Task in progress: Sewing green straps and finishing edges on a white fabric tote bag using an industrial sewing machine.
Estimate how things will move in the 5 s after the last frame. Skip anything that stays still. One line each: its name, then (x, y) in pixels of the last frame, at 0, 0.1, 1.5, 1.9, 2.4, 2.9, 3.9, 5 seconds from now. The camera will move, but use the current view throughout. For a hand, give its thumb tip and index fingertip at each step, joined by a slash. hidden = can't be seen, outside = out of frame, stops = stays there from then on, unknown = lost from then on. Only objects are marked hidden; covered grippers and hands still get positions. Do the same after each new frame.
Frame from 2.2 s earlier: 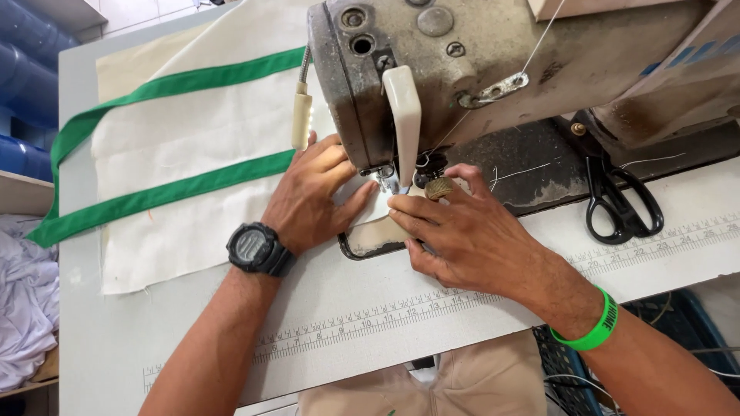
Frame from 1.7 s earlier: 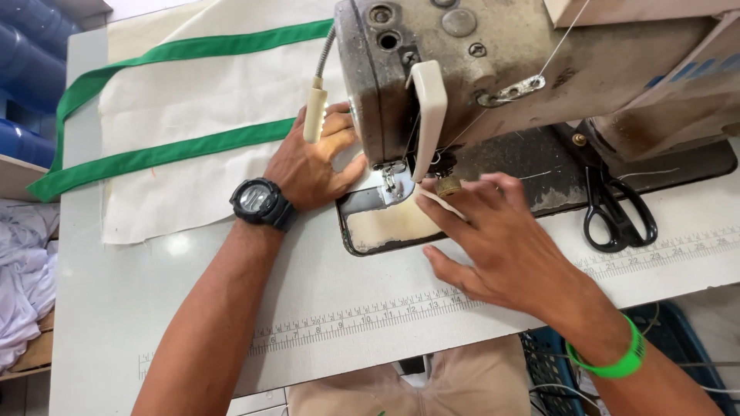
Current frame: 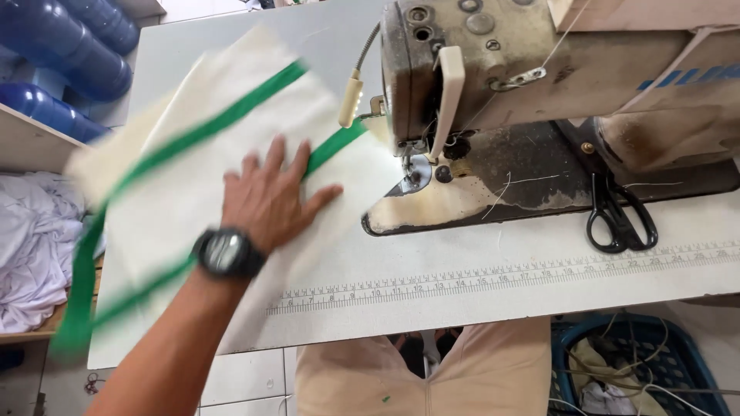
white tote bag with green straps: (225, 173) (250, 261) (294, 298) (289, 295) (283, 293) (302, 314) (281, 305) (280, 300)
left hand: (341, 190)/(308, 147) (335, 230)/(294, 191) (265, 250)/(228, 197) (264, 248)/(227, 197) (257, 246)/(209, 196) (118, 273)/(110, 267) (132, 295)/(117, 301) (156, 289)/(135, 277)

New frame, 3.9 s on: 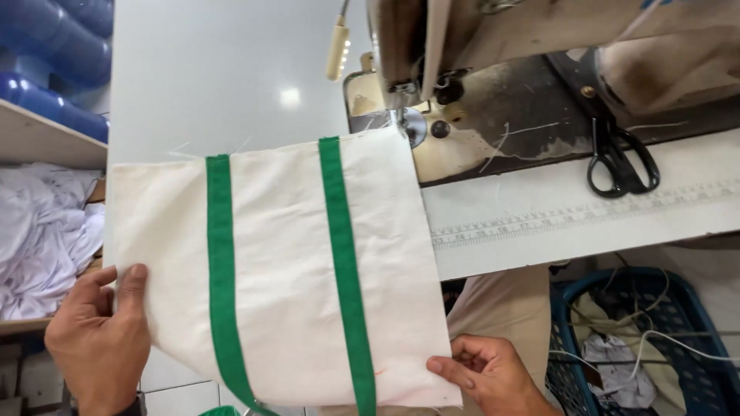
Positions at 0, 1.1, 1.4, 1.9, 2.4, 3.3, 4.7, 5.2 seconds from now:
white tote bag with green straps: (287, 272) (285, 267) (292, 266) (294, 255) (300, 256) (288, 252) (285, 216) (293, 233)
left hand: (137, 268)/(123, 275) (161, 263)/(138, 252) (378, 196)/(379, 179) (399, 203)/(389, 183) (398, 210)/(404, 183) (420, 240)/(411, 193) (411, 191)/(402, 143) (385, 94)/(382, 95)
right hand: (432, 360)/(458, 375) (424, 379)/(448, 384) (423, 382)/(447, 385) (399, 401)/(436, 400) (401, 408)/(437, 402) (428, 301)/(432, 260) (407, 256)/(420, 208) (613, 170)/(629, 132)

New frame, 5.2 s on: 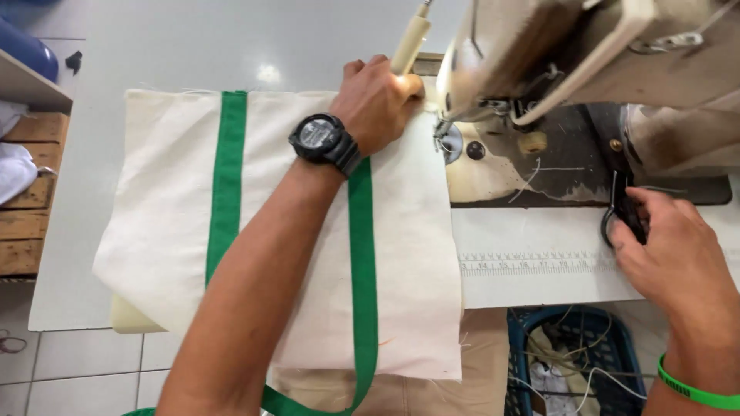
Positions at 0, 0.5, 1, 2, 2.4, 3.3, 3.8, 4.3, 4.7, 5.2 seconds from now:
black scissors: (621, 196) (591, 197) (568, 169) (554, 153) (553, 152) (547, 159) (555, 159) (552, 151) (555, 157) (572, 155)
left hand: (423, 102)/(417, 102) (431, 97)/(428, 86) (425, 93)/(425, 87) (413, 88)/(431, 71) (392, 87)/(422, 76) (415, 79)/(406, 88) (396, 87)/(415, 68) (407, 78)/(420, 70) (394, 80)/(415, 50) (415, 82)/(402, 82)
right hand: (621, 223)/(636, 190) (609, 248)/(620, 202) (607, 196)/(591, 169) (585, 180)/(574, 157) (594, 170)/(581, 153) (582, 184)/(567, 162) (592, 189)/(578, 161) (591, 173)/(580, 150) (602, 178)/(582, 158) (568, 165)/(570, 136)

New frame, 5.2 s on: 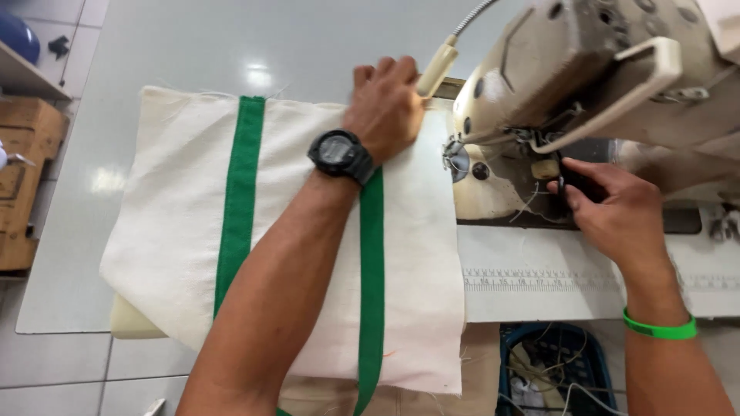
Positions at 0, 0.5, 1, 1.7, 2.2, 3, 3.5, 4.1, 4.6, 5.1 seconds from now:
white tote bag with green straps: (298, 237) (298, 237) (314, 235) (315, 230) (329, 244) (314, 226) (316, 212) (317, 177) (312, 152) (338, 165)
left hand: (428, 100)/(416, 98) (164, 97)/(209, 74) (327, 360)/(316, 323) (426, 391)/(449, 356) (431, 415)/(457, 366) (439, 297)/(444, 233) (443, 286)/(446, 227) (436, 233)/(444, 177) (435, 200)/(441, 153) (465, 310)/(466, 288)
right hand: (566, 188)/(568, 161) outside/(460, 347) (435, 383)/(461, 391) (439, 384)/(432, 377) (484, 359)/(474, 346) (487, 359)/(463, 341) (464, 352)/(452, 336) (474, 268)/(465, 267) (473, 239)/(456, 235) (488, 302)/(493, 293)

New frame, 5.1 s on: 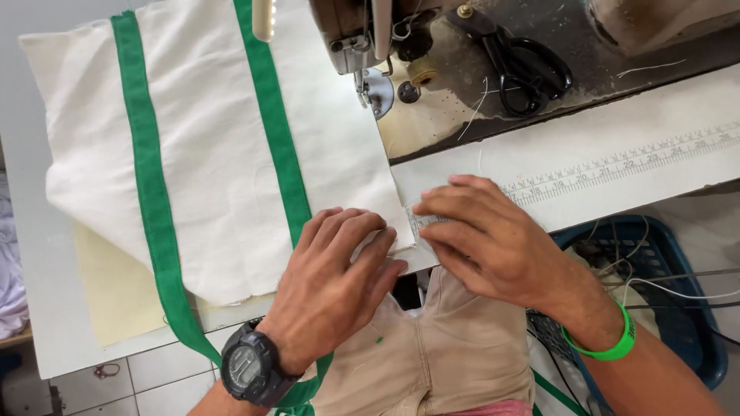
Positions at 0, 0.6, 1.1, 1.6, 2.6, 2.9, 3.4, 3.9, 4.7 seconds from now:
left hand: (401, 259)/(392, 236) (391, 249)/(390, 247) (401, 261)/(396, 249) (387, 232)/(378, 198) (379, 223)/(380, 198) (387, 232)/(379, 195) (388, 229)/(379, 191) stops
right hand: (427, 242)/(425, 232) (425, 258)/(416, 244) (422, 259)/(418, 247) (425, 260)/(413, 248) (429, 259)/(414, 242) (433, 259)/(408, 247) (429, 256)/(409, 231) (427, 255)/(411, 242) (430, 265)/(411, 246)

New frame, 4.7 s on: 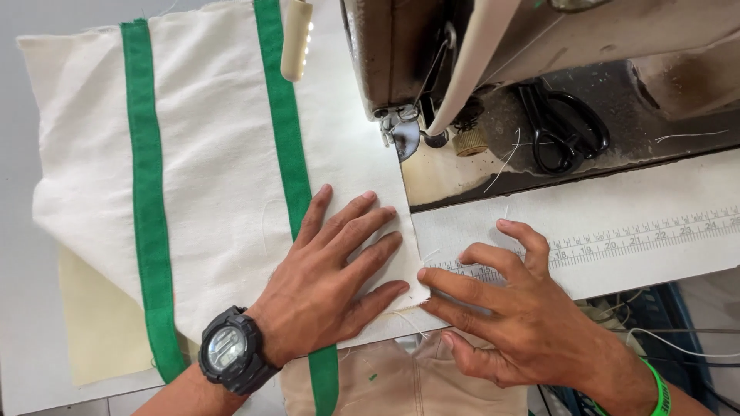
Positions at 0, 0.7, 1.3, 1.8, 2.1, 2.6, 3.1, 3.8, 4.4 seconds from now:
white tote bag with green straps: (220, 179) (219, 167) (213, 135) (212, 101) (214, 85) (207, 99) (207, 97) (203, 93) (195, 64)
left hand: (406, 286)/(399, 242) (401, 268)/(396, 222) (391, 239)/(389, 195) (384, 209)/(384, 167) (385, 201)/(390, 198) (387, 220)/(392, 208) (387, 221)/(393, 211) (387, 248)/(390, 208) (373, 208)/(381, 178)
right hand: (448, 330)/(428, 306) (438, 310)/(416, 283) (429, 288)/(412, 254) (419, 261)/(405, 221) (417, 252)/(410, 214) (426, 244)/(411, 221) (426, 239)/(411, 217) (425, 245)/(406, 205) (414, 215)/(398, 176)

